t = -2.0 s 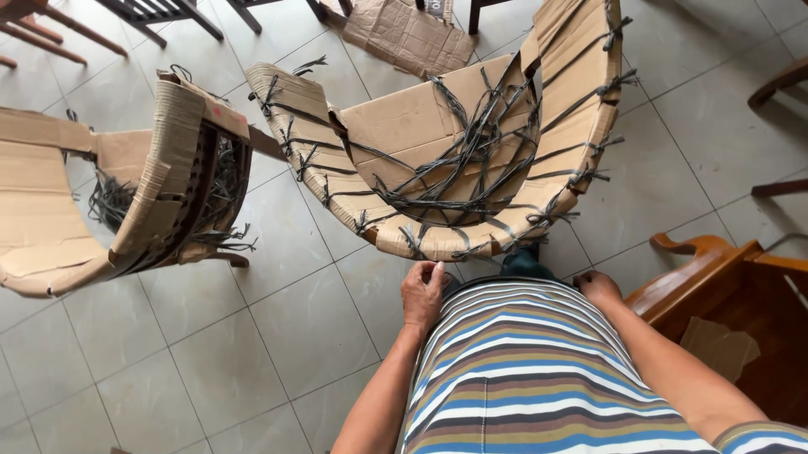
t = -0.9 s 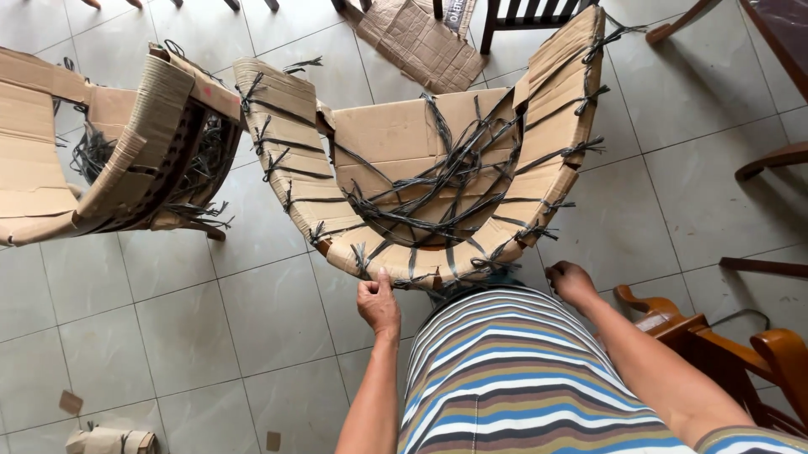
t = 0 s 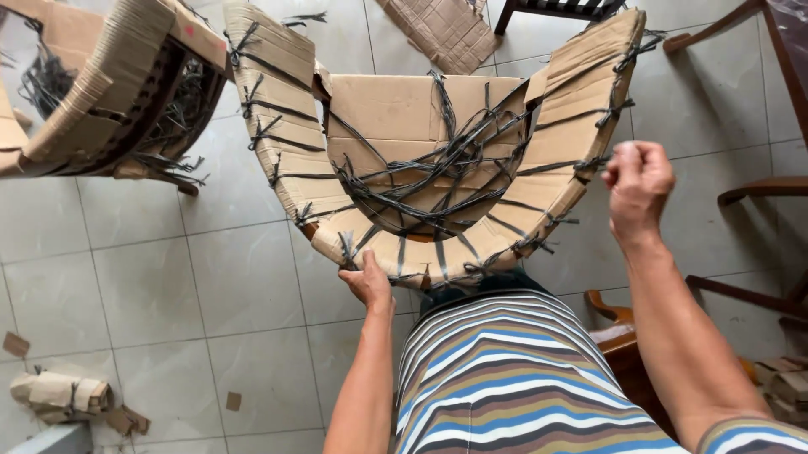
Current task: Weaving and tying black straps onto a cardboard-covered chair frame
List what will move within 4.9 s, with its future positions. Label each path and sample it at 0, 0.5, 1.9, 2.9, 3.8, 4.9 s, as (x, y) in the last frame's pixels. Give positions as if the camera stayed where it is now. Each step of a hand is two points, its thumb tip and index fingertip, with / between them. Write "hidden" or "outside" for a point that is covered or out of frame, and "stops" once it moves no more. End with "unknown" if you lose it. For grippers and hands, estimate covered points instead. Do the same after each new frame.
black plastic strap: hidden hidden (461, 94) (350, 243) (405, 256) (516, 274)
left hand: (365, 252)/(357, 267) (369, 247)/(342, 268) (363, 247)/(341, 265) (329, 252)/(363, 246) (186, 295)/(212, 277) (515, 301)/(513, 258)
right hand: (627, 147)/(621, 151) (499, 110)/(498, 111) (478, 82)/(466, 72) (368, 289)/(355, 274) (615, 205)/(617, 235) (526, 283)/(535, 290)

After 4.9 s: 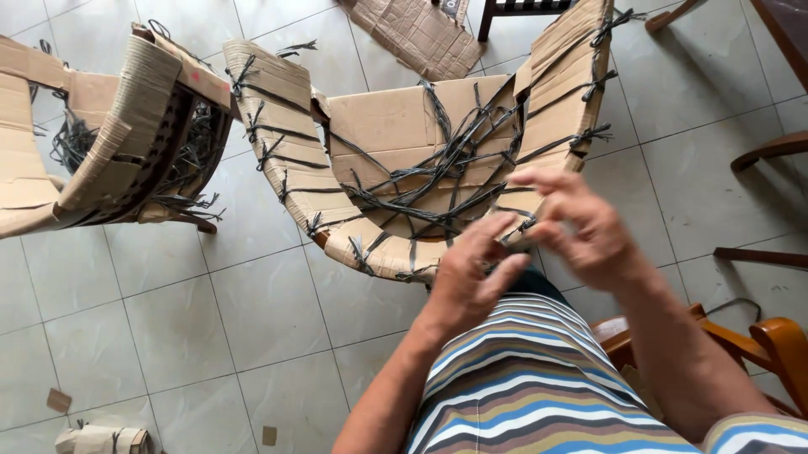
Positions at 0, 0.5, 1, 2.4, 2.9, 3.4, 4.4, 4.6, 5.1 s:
black plastic strap: (520, 230) (525, 188) (673, 135) (516, 140) (509, 135) (616, 107) (617, 96) (623, 96) (591, 97)
left hand: (524, 258)/(516, 216) (486, 156)/(511, 156) (611, 150)/(612, 171) (524, 132)/(527, 148) (489, 115)/(497, 118) (557, 94)/(562, 101) (612, 100)/(613, 109) (610, 93)/(608, 103) (599, 101)/(594, 114)
right hand: (529, 231)/(541, 242) (553, 195)/(532, 198) (746, 124)/(729, 133) (572, 157)/(571, 161) (582, 155)/(580, 158) (640, 113)/(632, 126) (630, 80)/(629, 91) (639, 82)/(639, 94) (609, 114)/(600, 85)

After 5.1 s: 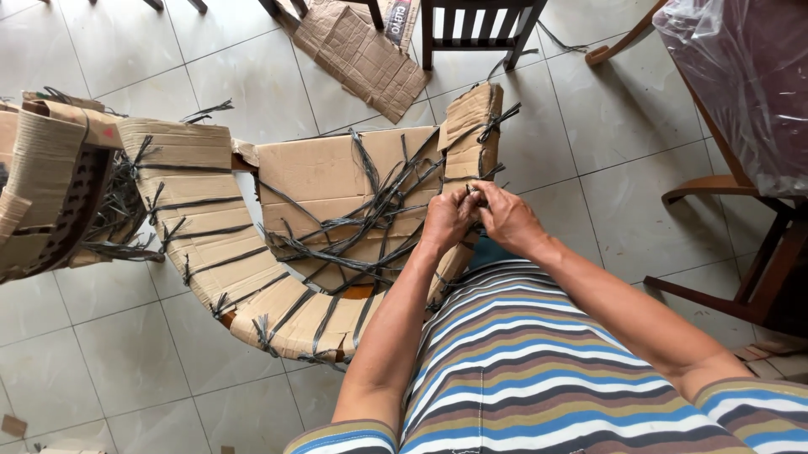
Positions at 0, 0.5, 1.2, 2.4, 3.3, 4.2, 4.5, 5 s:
left hand: (478, 195)/(477, 204) (456, 176)/(461, 193) (450, 205)/(451, 212) (480, 190)/(479, 190) (476, 204)/(459, 186) (475, 202)/(471, 198) (460, 210)/(459, 214) (408, 258)/(399, 249)
right hand: (484, 212)/(474, 184) (476, 213)/(475, 212) (507, 199)/(512, 209) (485, 188)/(484, 194) (479, 194)/(471, 193) (476, 197)/(476, 201) (487, 190)/(488, 192) (536, 187)/(532, 184)

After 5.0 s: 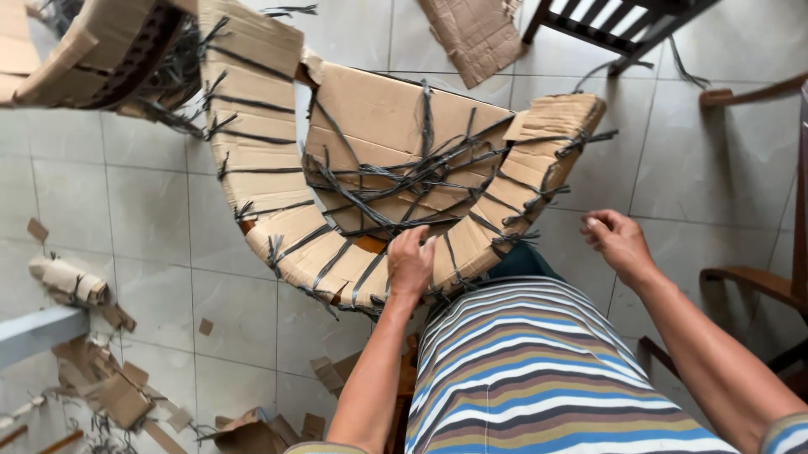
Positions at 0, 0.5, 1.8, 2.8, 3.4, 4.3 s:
black plastic strap: hidden hidden (471, 168) (227, 303) (197, 257) (346, 202)
left hand: (434, 240)/(429, 228) (321, 286)/(297, 275) (281, 236)/(251, 241) (230, 299)/(245, 294) (135, 249)/(157, 251) (201, 243)/(215, 248)
right hand: (590, 221)/(586, 215) (533, 230)/(529, 227) (471, 168)/(479, 160) (218, 304)/(215, 307) (247, 262)/(254, 266) (369, 213)/(370, 224)

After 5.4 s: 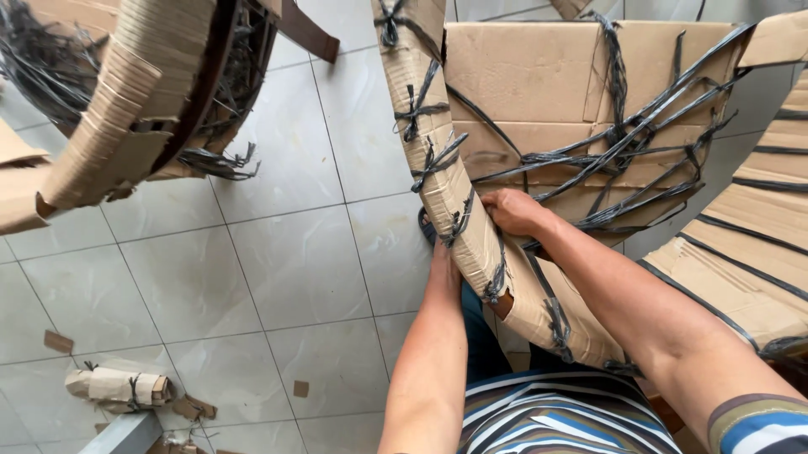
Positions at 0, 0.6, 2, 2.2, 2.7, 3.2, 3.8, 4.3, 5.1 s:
black plastic strap: (477, 202) (470, 258) (474, 323) (477, 300) (476, 288) (450, 279) (445, 285) (449, 283) (451, 298)
left hand: (439, 213)/(441, 217) (403, 266)/(411, 274) (479, 309)/(486, 310) (475, 305)/(482, 305) (451, 285)/(460, 289) (442, 276)/(447, 282) (438, 267)/(438, 283) (435, 278)/(434, 273) (458, 302)/(447, 305)
right hand: (487, 207)/(476, 207) (532, 257)/(528, 268) (476, 320)/(474, 303) (483, 300)/(481, 297) (506, 280)/(505, 282) (459, 319)/(453, 289) (449, 327)/(455, 329) (453, 309)/(466, 316) (449, 315)/(450, 326)

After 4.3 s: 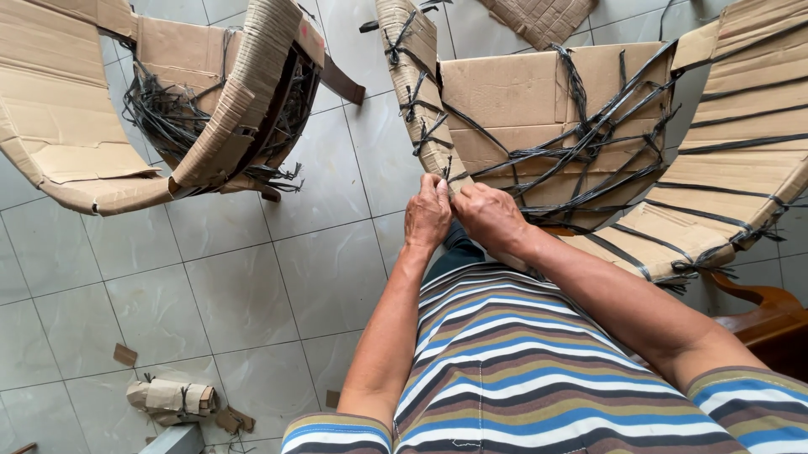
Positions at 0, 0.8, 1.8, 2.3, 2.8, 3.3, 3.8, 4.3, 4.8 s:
black plastic strap: (451, 187) (454, 203) (473, 196) (470, 198) (462, 196) (457, 193) (453, 191) (451, 191) (446, 193)
left hand: (441, 181)/(441, 185) (460, 211)/(453, 214) (450, 201)/(457, 206) (467, 206)/(463, 198) (467, 204)/(467, 201) (458, 192)/(458, 192) (455, 195)/(448, 184) (454, 206)/(440, 183) (453, 206)/(438, 184)
right hand: (455, 206)/(464, 210) (452, 209)/(454, 220) (493, 185)/(494, 190) (475, 198)/(478, 201) (464, 193)/(455, 196) (464, 193)/(464, 198) (464, 199)/(460, 193) (459, 196)/(456, 190) (455, 200)/(452, 196)

